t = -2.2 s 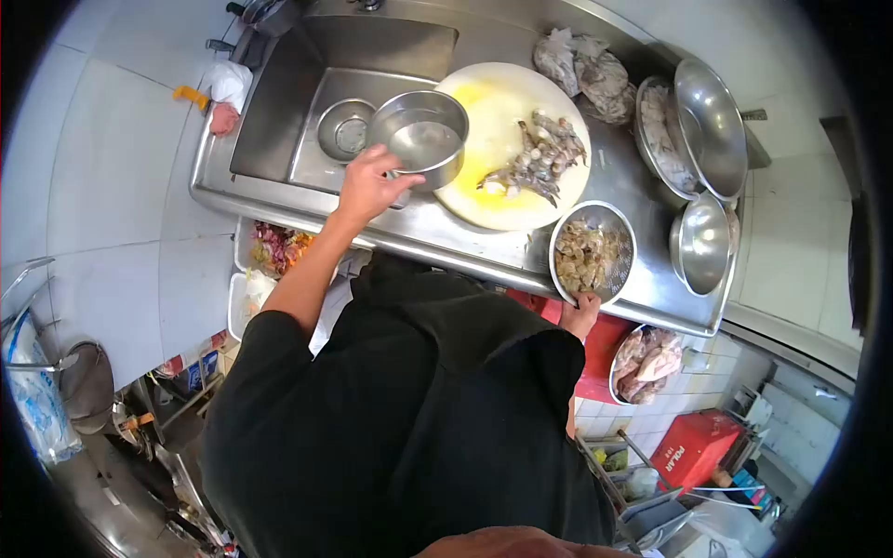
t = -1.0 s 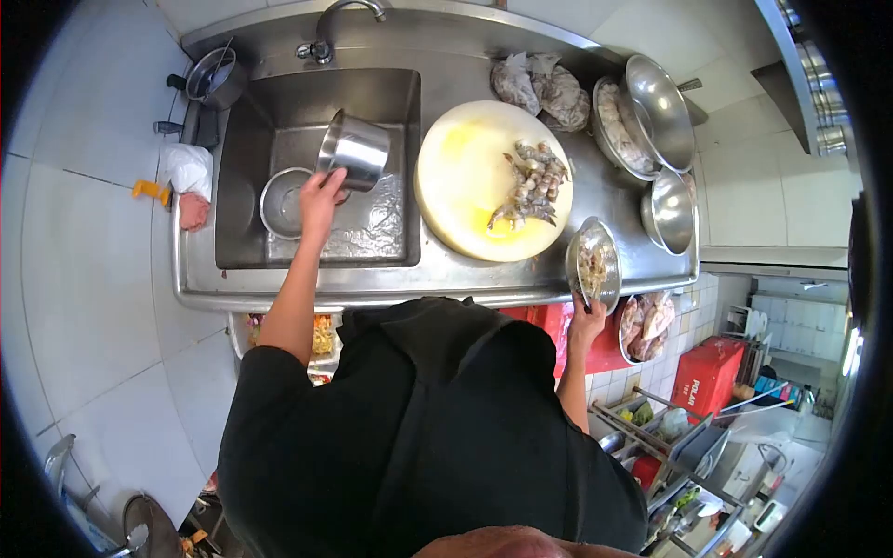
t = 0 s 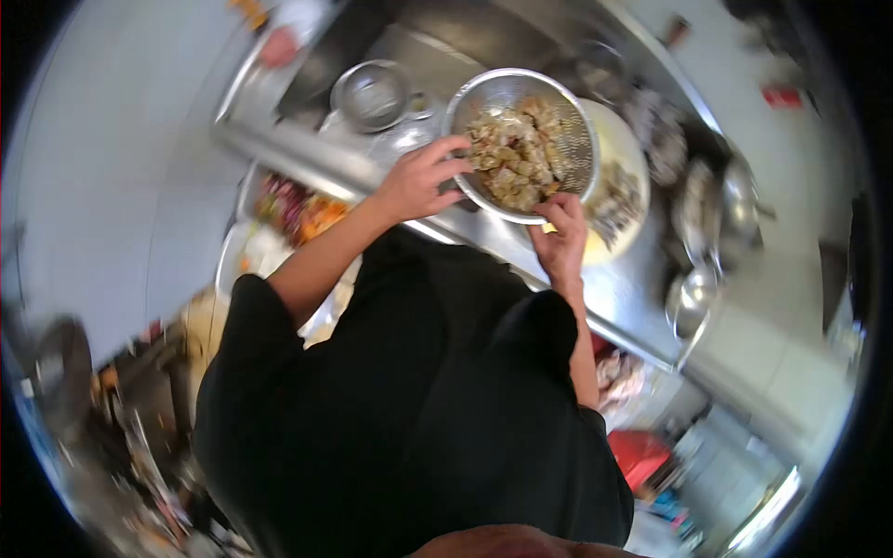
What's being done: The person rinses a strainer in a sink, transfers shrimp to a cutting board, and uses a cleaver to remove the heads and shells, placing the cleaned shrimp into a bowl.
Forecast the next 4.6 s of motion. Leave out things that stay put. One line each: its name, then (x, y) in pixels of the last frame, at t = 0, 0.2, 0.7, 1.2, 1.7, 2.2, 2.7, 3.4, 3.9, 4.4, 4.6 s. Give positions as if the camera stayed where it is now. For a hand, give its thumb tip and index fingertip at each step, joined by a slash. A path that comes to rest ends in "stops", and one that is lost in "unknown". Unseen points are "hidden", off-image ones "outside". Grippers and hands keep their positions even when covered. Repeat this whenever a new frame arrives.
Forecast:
perforated steel strainer: (522, 145) (414, 149) (297, 253) (273, 258) (421, 125) (477, 157) (473, 144) (492, 147) (501, 142) (510, 144) (512, 146)
heap of shrimp shells: (518, 153) (412, 157) (373, 187) (340, 215) stops
left hand: (455, 195)/(468, 169) (390, 222)/(380, 209) (296, 248)/(266, 255) (284, 238)/(254, 229) (368, 174)/(366, 154) (459, 93)/(461, 81) (482, 141)/(504, 122) (485, 186)/(500, 154) (506, 185)/(519, 169) (504, 194)/(521, 187) (480, 159)/(497, 145)
right hand: (530, 221)/(535, 209) (465, 210)/(460, 190) (455, 214)/(452, 196) (513, 235)/(514, 224) (506, 176)/(483, 173) (503, 203)/(501, 187) (509, 180)/(523, 154) (523, 192)/(539, 171) (529, 191)/(543, 171) (538, 192)/(556, 175) (539, 194)/(556, 175)

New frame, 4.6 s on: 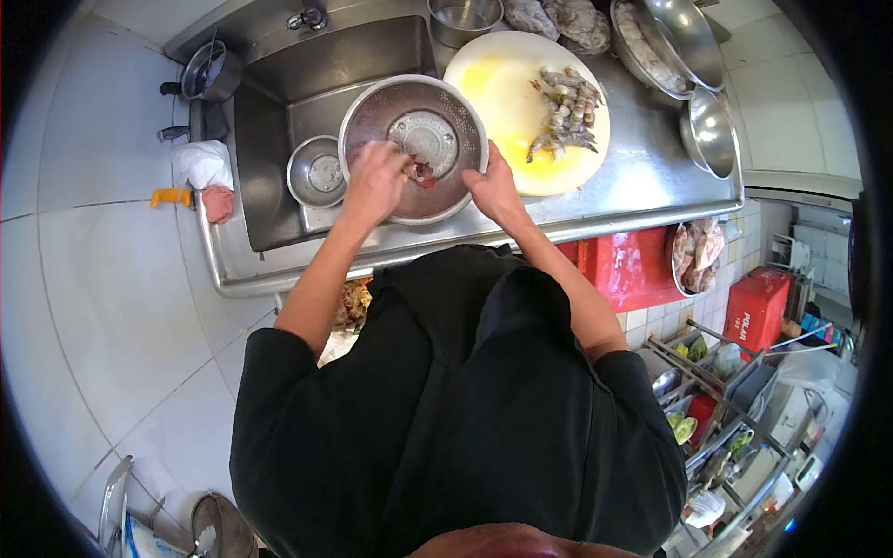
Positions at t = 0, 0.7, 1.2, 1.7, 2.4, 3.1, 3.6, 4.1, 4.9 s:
perforated steel strainer: (414, 149) (421, 149) (406, 155) (392, 161) (390, 148) (376, 49) (377, 17) (349, 30) (375, 63)
curved chrome faucet spout: hidden hidden hidden outside outside outside outside outside (300, 8)
left hand: (402, 179)/(406, 157) (449, 195)/(448, 175) (377, 244)/(370, 254) (320, 291)/(310, 299) (309, 40)/(294, 49) (294, 18)/(298, 26) outside outside (364, 103)/(370, 104)
right hand: (467, 169)/(473, 137) (472, 166)/(475, 138) (452, 164)/(460, 143) (433, 170)/(437, 154) (430, 172)/(436, 156) (413, 89)/(419, 82) (406, 52)/(417, 50) (396, 48)/(387, 20) (402, 58)/(408, 36)

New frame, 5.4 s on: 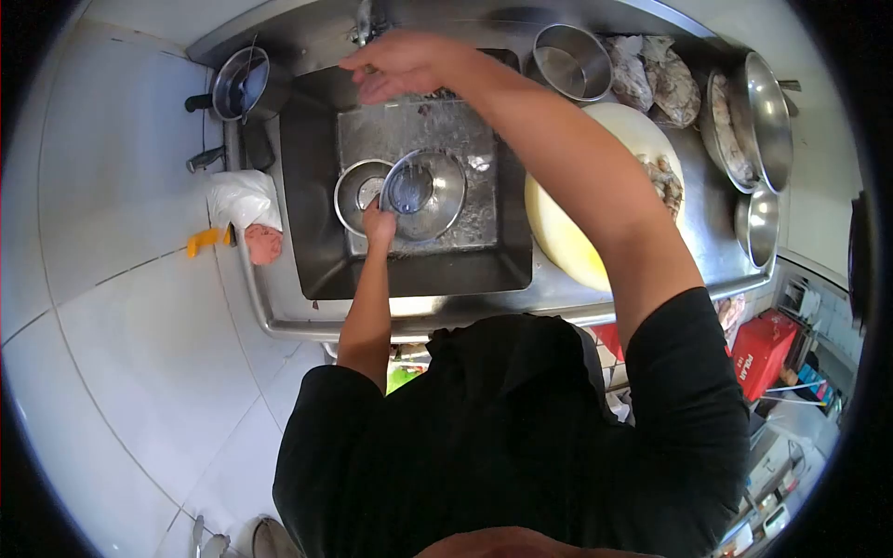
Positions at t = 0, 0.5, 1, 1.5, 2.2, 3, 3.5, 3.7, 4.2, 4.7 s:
perforated steel strainer: (423, 194) (382, 208) (390, 144) (467, 137) (724, 249) (697, 266) stops
cleaver with wooden handle: hidden hidden hidden hidden hidden outside outside outside (708, 133) (704, 277)
curved chrome faucet spout: (364, 20) (312, 43) (373, 26) stops
left hand: (386, 216)/(387, 192) (362, 241)/(358, 226) (357, 163)/(352, 141) (347, 58)/(356, 48) (358, 11)/(362, 11) (351, 33)/(354, 29) (362, 64)/(354, 56) (404, 172)/(400, 159) (444, 247)/(448, 236) (629, 257)/(650, 258)
right hand: (337, 71)/(347, 71) (286, 27)/(287, 34) (346, 97)/(343, 92) (486, 158)/(480, 168) (713, 284)/(711, 280) (714, 156)/(687, 152) outside outside (628, 206)/(627, 161) (653, 309)/(659, 298)

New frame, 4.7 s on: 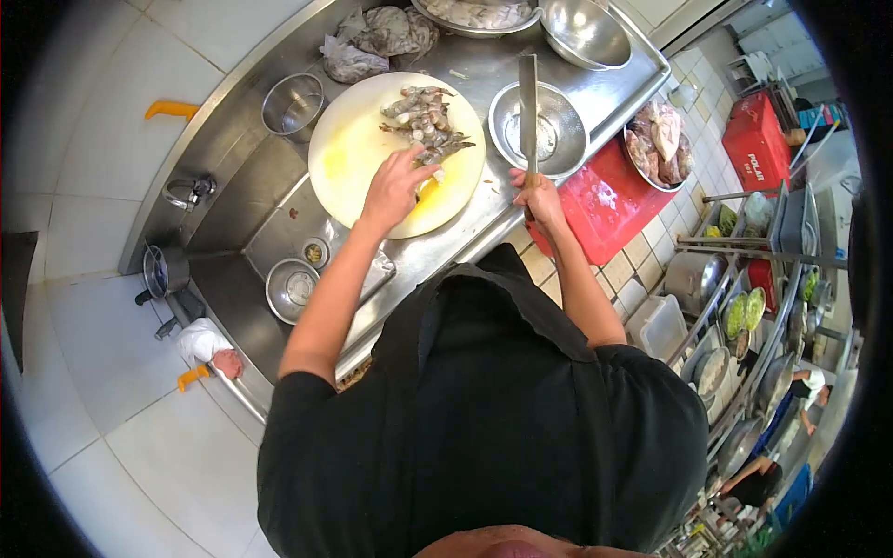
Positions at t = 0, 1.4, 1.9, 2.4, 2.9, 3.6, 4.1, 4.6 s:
cleaver with wooden handle: (529, 126) (440, 147) (498, 158) (495, 164) (483, 160) (531, 179) (512, 176) (503, 156)
raw grey shrimp: hidden (402, 193) (461, 167) (463, 165) (463, 165) (457, 154) stops
left hand: (413, 183)/(430, 166) (405, 202)/(398, 192) (462, 179)/(458, 165) (466, 173)/(464, 159) (464, 173)/(463, 161) (458, 163)/(457, 147) (458, 166)/(451, 155) (456, 165)/(451, 153)
right hand: (519, 198)/(517, 183) (468, 208)/(461, 173) (523, 208)/(517, 194) (525, 203)/(520, 200) (510, 202)/(510, 198) (552, 217)/(549, 236) (526, 207)/(528, 180) (514, 188)/(516, 159)

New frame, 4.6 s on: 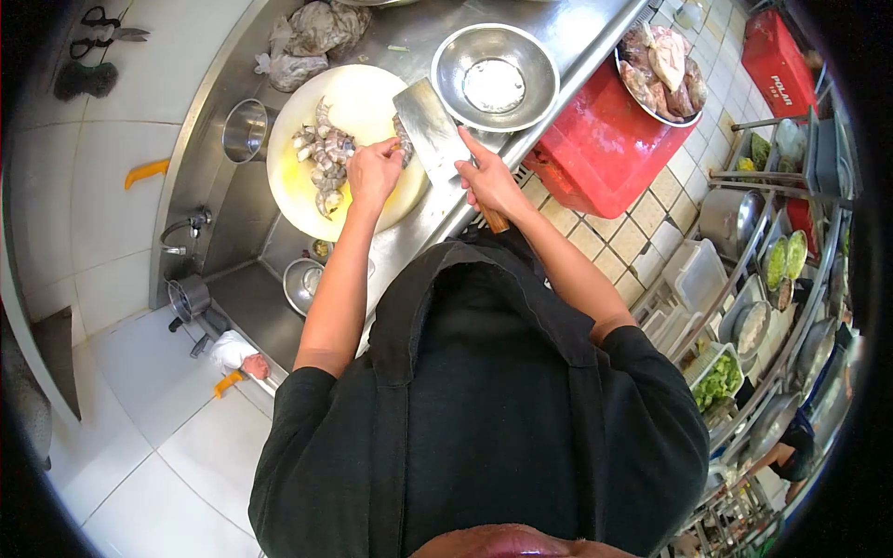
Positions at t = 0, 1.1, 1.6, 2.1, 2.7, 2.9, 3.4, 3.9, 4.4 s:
cleaver with wooden handle: (435, 135) (443, 168) (452, 191) (455, 196) (435, 164) (436, 165) (437, 167) (453, 188) (460, 181)
left hand: (400, 152)/(394, 139) (401, 157)/(394, 144) (399, 157)/(393, 143) (397, 159)/(392, 146) (399, 157)/(395, 151) (404, 150)/(394, 159) (397, 152)/(393, 153) (396, 153)/(395, 157) (401, 152)/(396, 161)
right hand: (458, 166)/(461, 130) (469, 202)/(471, 165) (481, 224)/(479, 185) (486, 230)/(481, 189) (467, 203)/(465, 162) (466, 205)/(464, 163) (467, 206)/(464, 164) (488, 222)/(482, 178) (494, 219)/(490, 176)

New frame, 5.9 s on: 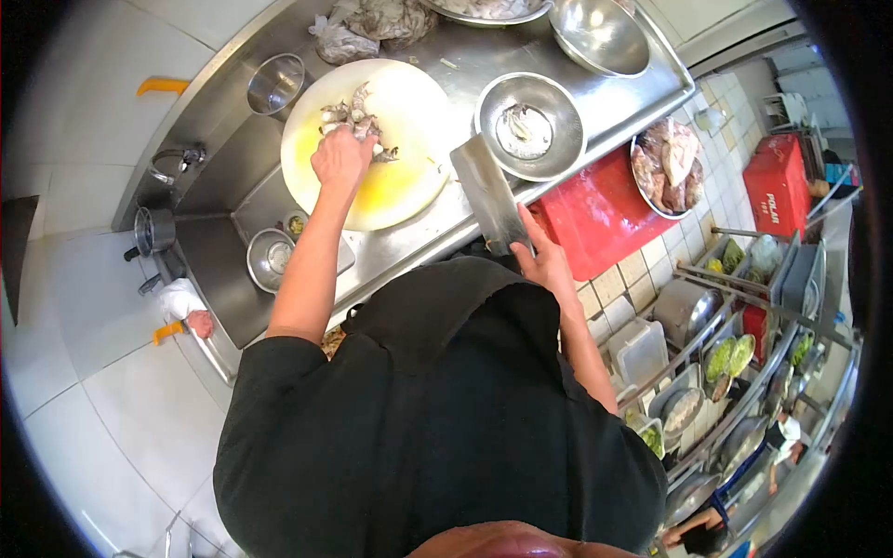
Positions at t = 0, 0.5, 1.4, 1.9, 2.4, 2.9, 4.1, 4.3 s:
cleaver with wooden handle: (491, 195) (456, 199) (444, 214) (437, 202) (469, 197) (459, 211) (445, 180) (444, 185)
pile of raw shrimp: (352, 123) (348, 124) (351, 141) stops
raw grey shrimp: hidden hidden (421, 184) (423, 184) (401, 176) (399, 163) (408, 158) (408, 158)
left hand: (369, 143)/(350, 140) (367, 152)/(374, 133) (418, 191)/(423, 178) (418, 193)/(422, 179) (404, 189)/(409, 166) (399, 176)/(397, 169) (405, 171)/(404, 159) (406, 172)/(404, 159)
right hand: (516, 244)/(524, 203) (471, 247)/(483, 209) (472, 279)/(466, 231) (463, 276)/(456, 226) (480, 255)/(491, 213) (466, 262)/(486, 223) (454, 219)/(468, 187) (454, 225)/(469, 193)

